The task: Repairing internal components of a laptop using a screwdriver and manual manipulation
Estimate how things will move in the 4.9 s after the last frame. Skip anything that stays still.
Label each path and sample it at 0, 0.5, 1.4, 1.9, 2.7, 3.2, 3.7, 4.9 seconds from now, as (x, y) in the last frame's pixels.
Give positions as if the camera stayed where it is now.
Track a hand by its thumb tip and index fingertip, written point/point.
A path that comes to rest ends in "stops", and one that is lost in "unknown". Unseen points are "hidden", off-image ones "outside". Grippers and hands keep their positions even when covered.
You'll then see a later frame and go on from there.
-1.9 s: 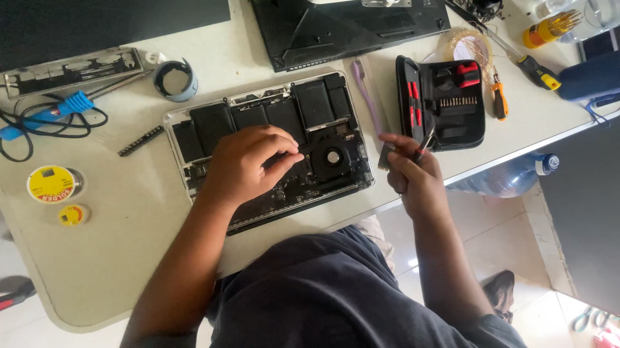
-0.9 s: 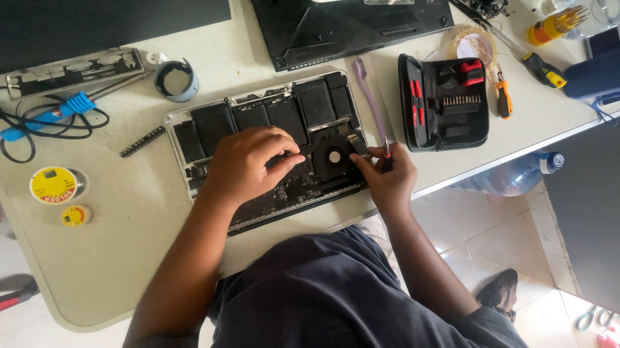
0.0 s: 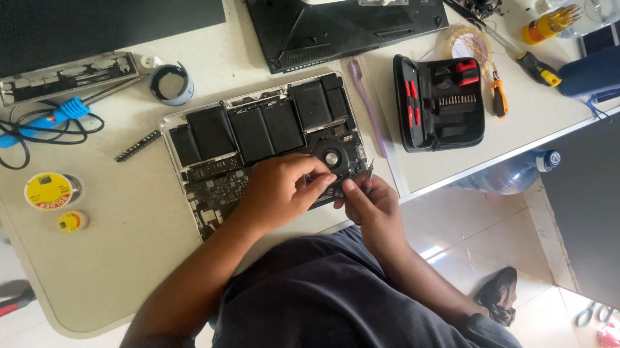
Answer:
small black and red precision screwdriver: (368, 181) (355, 198) (378, 162) (376, 163) (376, 160) (378, 163) (380, 158) (381, 152)
small black circuit card: (340, 189) (331, 188) (353, 147) (351, 147) stops
left hand: (331, 182)/(329, 180) (324, 173)/(322, 174) (314, 165)/(310, 151) (313, 165)/(309, 151) (263, 125)/(240, 93) (263, 130)/(244, 95) (261, 127)/(245, 94) (261, 126)/(246, 94)
right hand: (346, 181)/(346, 190) (327, 194)/(336, 178) (349, 160)/(366, 159) (348, 159)/(363, 158) (346, 159)/(362, 154) (349, 166)/(360, 154) (353, 162)/(360, 148) (352, 160)/(360, 148)

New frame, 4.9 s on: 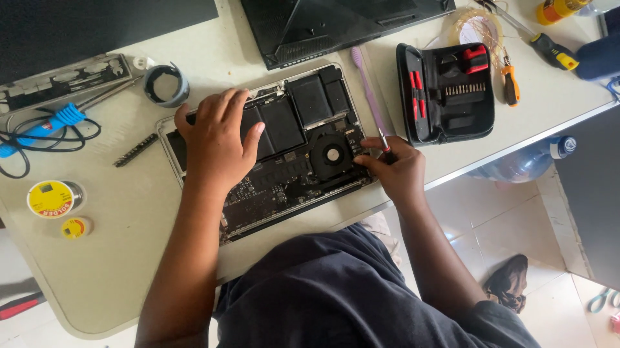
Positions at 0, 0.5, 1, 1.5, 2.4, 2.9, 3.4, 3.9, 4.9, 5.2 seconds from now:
small black and red precision screwdriver: (387, 149) (389, 157) (478, 148) (483, 139) (450, 107) (484, 134) (408, 199) (412, 190) (408, 193) (406, 191)
left hand: (261, 126)/(245, 93) (284, 136)/(272, 99) (347, 169)/(359, 156) (345, 167)/(354, 154) (340, 174)/(353, 154) (368, 193)/(370, 174) (373, 189)/(371, 177) (378, 185)/(374, 179) (378, 194)/(375, 183) (373, 192)/(372, 181)
right hand: (357, 158)/(364, 145) (365, 156)/(366, 149) (450, 138)/(456, 137) (460, 132)/(467, 132) (442, 109)/(448, 101) (460, 127)/(460, 127) (373, 181)/(375, 182) (405, 196)/(407, 171) (408, 196)/(408, 191) (407, 194)/(407, 187)

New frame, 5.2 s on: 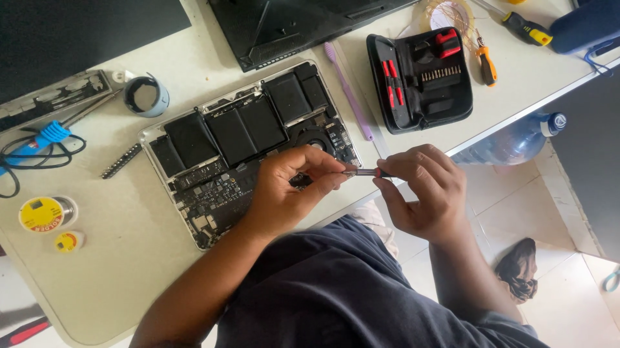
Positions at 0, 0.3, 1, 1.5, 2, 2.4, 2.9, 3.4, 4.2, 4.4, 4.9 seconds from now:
small black and red precision screwdriver: (377, 172) (376, 170) (390, 139) (375, 140) (370, 143) (367, 142) (361, 142) (355, 140) (350, 144) stops
tiny screw: (348, 173) (345, 168) (348, 142) (343, 146) (342, 148) (343, 146) (340, 146) hidden hidden hidden hidden
left hand: (344, 176)/(342, 165) (341, 171)/(338, 163) (344, 142)/(340, 137) (329, 146)/(340, 145) (324, 151)/(341, 146) (325, 149)/(341, 146) (324, 150)/(334, 148) stops
right hand: (379, 176)/(377, 168) (391, 168)/(381, 164) (387, 143)/(403, 132) (370, 141)/(376, 135) (368, 146)/(370, 139) (363, 145)/(366, 139) (367, 150)/(365, 134) (365, 143)/(367, 133) (375, 141)/(371, 144) (373, 148)/(371, 147) (376, 149)/(369, 148)

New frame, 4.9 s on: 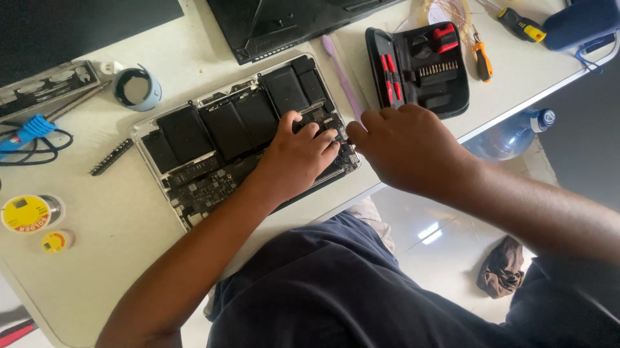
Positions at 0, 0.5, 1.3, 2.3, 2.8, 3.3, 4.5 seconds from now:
right hand: (377, 143)/(370, 143) (377, 143)/(370, 143) (377, 143)/(372, 144) (374, 144)/(370, 139) (376, 138)/(367, 141) (372, 138)/(379, 137) (361, 135)/(354, 138)

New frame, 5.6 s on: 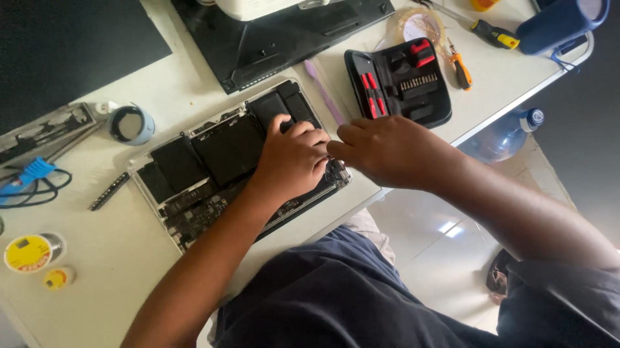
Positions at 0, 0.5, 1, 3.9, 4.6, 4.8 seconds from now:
small black and red precision screwdriver: hidden hidden (334, 155) (431, 240) (346, 198) (340, 195)
left hand: (325, 158)/(327, 154) (323, 156)/(325, 154) (323, 156)/(329, 152) (145, 184)/(141, 175) (219, 205)/(222, 190) (223, 206)/(226, 197)
right hand: (352, 157)/(350, 156) (368, 156)/(347, 154) (366, 156)/(353, 150) (459, 249)/(468, 237) (335, 203)/(334, 184) (332, 199)/(330, 183)

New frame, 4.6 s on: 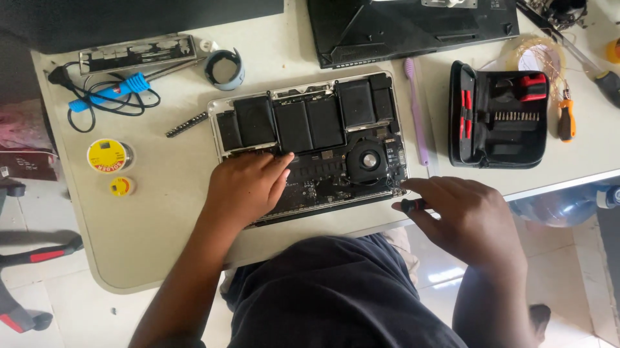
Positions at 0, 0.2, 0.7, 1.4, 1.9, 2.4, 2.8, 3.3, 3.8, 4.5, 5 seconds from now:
small black and red precision screwdriver: (415, 205) (409, 200) (379, 184) (380, 189) (375, 187) (374, 190) (372, 195) (366, 203) (357, 195) stops
left hand: (283, 169)/(291, 156) (286, 171)/(291, 163) (283, 166)/(281, 160) (287, 168)/(286, 173) (283, 163)/(283, 162) (285, 163)/(284, 164) (279, 177)/(279, 168) (249, 192)/(244, 175) (258, 187)/(244, 163) (259, 186)/(245, 162) (260, 184)/(242, 159)
right hand: (401, 205)/(407, 187) (399, 201)/(403, 185) (372, 177)/(363, 170) (371, 182)/(368, 169) (365, 180)/(364, 171) (375, 188)/(363, 172) (363, 191)/(361, 178) (355, 191)/(354, 184) (355, 185)/(351, 181) (348, 181)/(347, 177) (348, 184)/(348, 180)

